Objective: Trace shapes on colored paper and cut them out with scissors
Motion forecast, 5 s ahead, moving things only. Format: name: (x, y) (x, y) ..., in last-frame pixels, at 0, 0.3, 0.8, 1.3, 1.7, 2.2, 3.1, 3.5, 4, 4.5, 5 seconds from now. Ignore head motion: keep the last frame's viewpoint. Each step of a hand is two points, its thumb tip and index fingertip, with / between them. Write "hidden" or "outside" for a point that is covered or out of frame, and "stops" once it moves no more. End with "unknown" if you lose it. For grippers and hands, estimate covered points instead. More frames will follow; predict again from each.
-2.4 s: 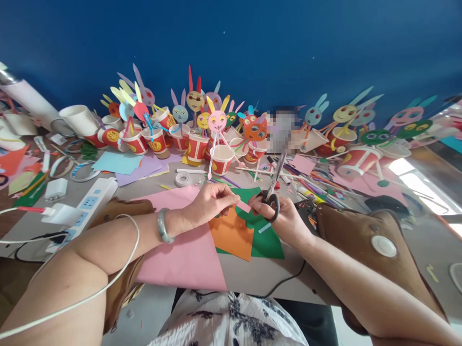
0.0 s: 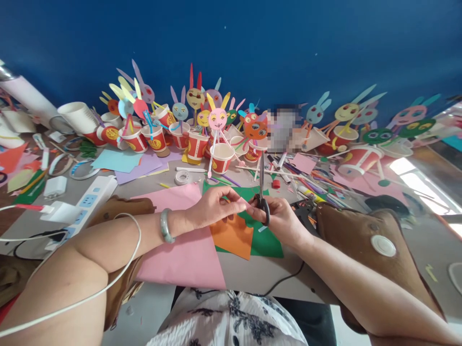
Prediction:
black-handled scissors: (261, 193) (258, 195) (267, 186) (265, 189) (264, 190) (263, 191) (265, 194) (256, 202) (256, 211) (248, 214) (249, 213)
small pink paper piece: (246, 205) (244, 207) (241, 199) (242, 199) (244, 199) (243, 200) (245, 198) (243, 200) (230, 175) (225, 170) (229, 175)
left hand: (245, 204)/(238, 205) (246, 206)/(236, 210) (239, 195)/(233, 204) (252, 205)/(245, 206) (253, 204)/(249, 205) (251, 202)/(244, 204) (248, 202)/(240, 199) (251, 199)/(239, 204) (229, 170)/(226, 178) (222, 163)/(220, 172) (229, 170)/(222, 176)
right hand: (244, 209)/(250, 214) (242, 212)/(248, 217) (249, 202)/(250, 208) (247, 205)/(252, 212) (249, 206)/(252, 211) (247, 209)/(247, 213) (245, 207)/(254, 211) (246, 210)/(255, 218) (273, 240)/(250, 239) (263, 243)/(244, 239) (261, 236)/(246, 237)

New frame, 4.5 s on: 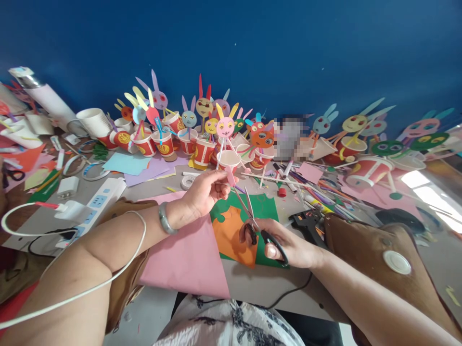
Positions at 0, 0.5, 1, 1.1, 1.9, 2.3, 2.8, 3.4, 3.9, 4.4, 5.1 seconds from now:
black-handled scissors: (254, 222) (255, 221) (254, 218) (254, 218) (257, 217) (259, 219) (259, 217) (259, 214) (253, 215) (256, 216) (256, 212)
small pink paper piece: (232, 177) (236, 182) (237, 184) (237, 185) (240, 192) (242, 195) (243, 194) (238, 188) stops
left hand: (230, 170)/(227, 178) (236, 177)/(229, 183) (244, 186)/(234, 184) (245, 187)/(236, 186) (251, 196)/(241, 201) (253, 196)/(245, 205) (255, 195)/(247, 205) (246, 189)/(242, 199) (254, 199)/(240, 204) (254, 196)/(242, 204) (246, 192)/(244, 201)
right hand: (269, 252)/(249, 247) (267, 244)/(252, 245) (268, 237)/(253, 245) (267, 237)/(253, 246) (278, 237)/(252, 245) (283, 238)/(257, 250) (291, 233)/(257, 251) (286, 231)/(255, 249) (275, 234)/(249, 250) (279, 234)/(247, 249) (284, 224)/(253, 249)

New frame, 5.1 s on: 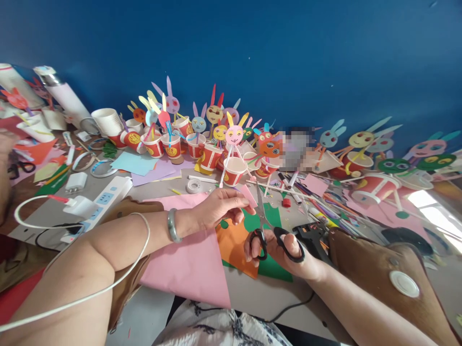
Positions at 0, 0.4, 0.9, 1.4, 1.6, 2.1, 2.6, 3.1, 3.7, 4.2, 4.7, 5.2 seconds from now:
black-handled scissors: (263, 220) (272, 240) (278, 208) (273, 210) (272, 209) (276, 212) (269, 218) (270, 215) (272, 213) stops
small pink paper piece: (247, 196) (239, 186) (253, 209) (254, 215) (255, 215) (257, 219) (251, 227) (253, 228) (256, 231) (254, 224) (252, 215) (252, 209)
left hand: (254, 200)/(251, 208) (244, 189)/(245, 195) (254, 210)/(250, 222) (259, 218)/(252, 230) (259, 219)/(253, 230) (263, 223)/(254, 228) (258, 218)/(249, 220) (260, 217)/(250, 220) (262, 222)/(252, 225) (259, 210)/(251, 220) (264, 219)/(250, 226) (256, 211)/(248, 218)
right hand: (292, 235)/(258, 258) (285, 278)/(274, 271) (262, 222)/(257, 225) (259, 224)/(259, 231) (260, 225)/(260, 231) (257, 228)/(261, 234) (250, 235)/(258, 237) (254, 231)/(255, 235) (256, 228)/(259, 237) (257, 226)/(259, 232) (257, 223)/(258, 227) (256, 223)/(257, 228)

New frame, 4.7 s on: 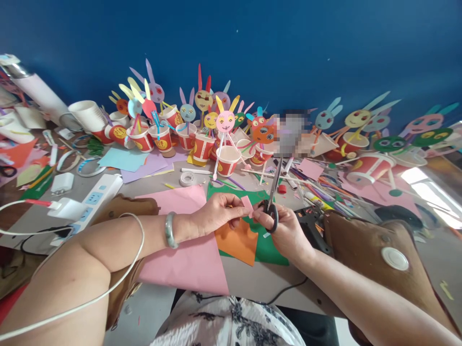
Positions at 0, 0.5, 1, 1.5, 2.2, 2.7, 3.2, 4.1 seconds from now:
black-handled scissors: (272, 199) (269, 199) (261, 213) (254, 219) (253, 219) (253, 218) (254, 218) (260, 212)
small pink paper piece: (247, 205) (246, 199) (232, 174) (230, 171) (231, 171) (230, 171) (231, 173) (242, 184)
left hand: (258, 208)/(244, 216) (250, 200)/(243, 208) (236, 177)/(232, 182) (231, 172)/(229, 180) (231, 172)/(230, 178) (231, 171)/(229, 179) (232, 173)/(230, 181) (245, 185)/(239, 195)
right hand: (251, 213)/(253, 216) (250, 213)/(253, 217) (271, 240)/(259, 241) (268, 244)/(257, 247) (267, 244)/(257, 246) (267, 242)/(256, 246) (268, 242)/(257, 245) (280, 233)/(260, 243)

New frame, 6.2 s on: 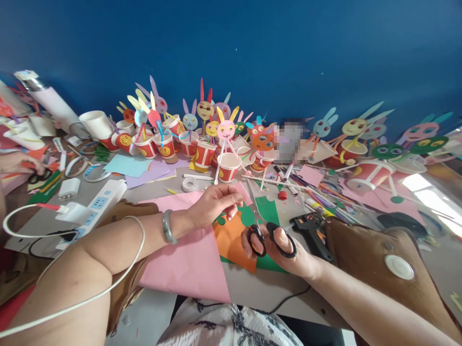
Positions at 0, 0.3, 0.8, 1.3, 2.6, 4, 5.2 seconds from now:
black-handled scissors: (258, 217) (259, 217) (259, 217) (260, 219) (271, 205) (275, 202) (269, 208)
small pink paper piece: (244, 194) (244, 194) (246, 196) (246, 197) (252, 216) (248, 211) (248, 213)
left hand: (246, 194)/(243, 203) (248, 192)/(241, 202) (249, 196)/(242, 205) (248, 196)/(242, 206) (255, 218)/(262, 216) (254, 211)/(246, 217) (256, 213)/(245, 218)
right hand: (280, 231)/(262, 252) (278, 230)/(265, 252) (277, 228)/(265, 252) (276, 227)/(266, 251) (257, 225)/(258, 231) (255, 216)/(254, 225) (248, 222)/(257, 227)

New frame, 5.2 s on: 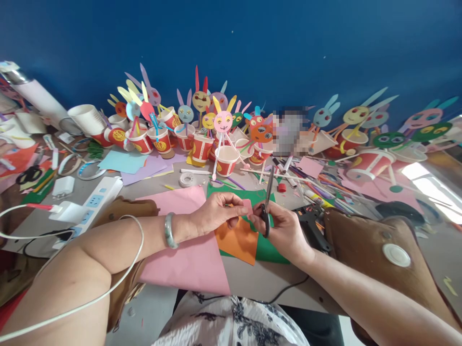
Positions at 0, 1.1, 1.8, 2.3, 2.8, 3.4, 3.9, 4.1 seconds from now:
black-handled scissors: (268, 201) (273, 199) (273, 199) (273, 194) (274, 195) (265, 227) (262, 227) (261, 227)
small pink paper piece: (247, 207) (248, 205) (247, 205) (253, 221) (253, 217) (233, 172) stops
left hand: (255, 206)/(244, 212) (257, 207)/(247, 212) (257, 208)/(247, 213) (265, 222)/(255, 230) (262, 217)/(254, 225) (236, 170)/(232, 178) (237, 173)/(232, 183) (237, 174)/(232, 183)
right hand: (247, 215)/(256, 221) (249, 214)/(257, 217) (250, 214)/(257, 218) (260, 210)/(258, 215) (259, 209)/(260, 216) (286, 265)/(260, 253) (282, 264)/(259, 255) (281, 265)/(258, 256)

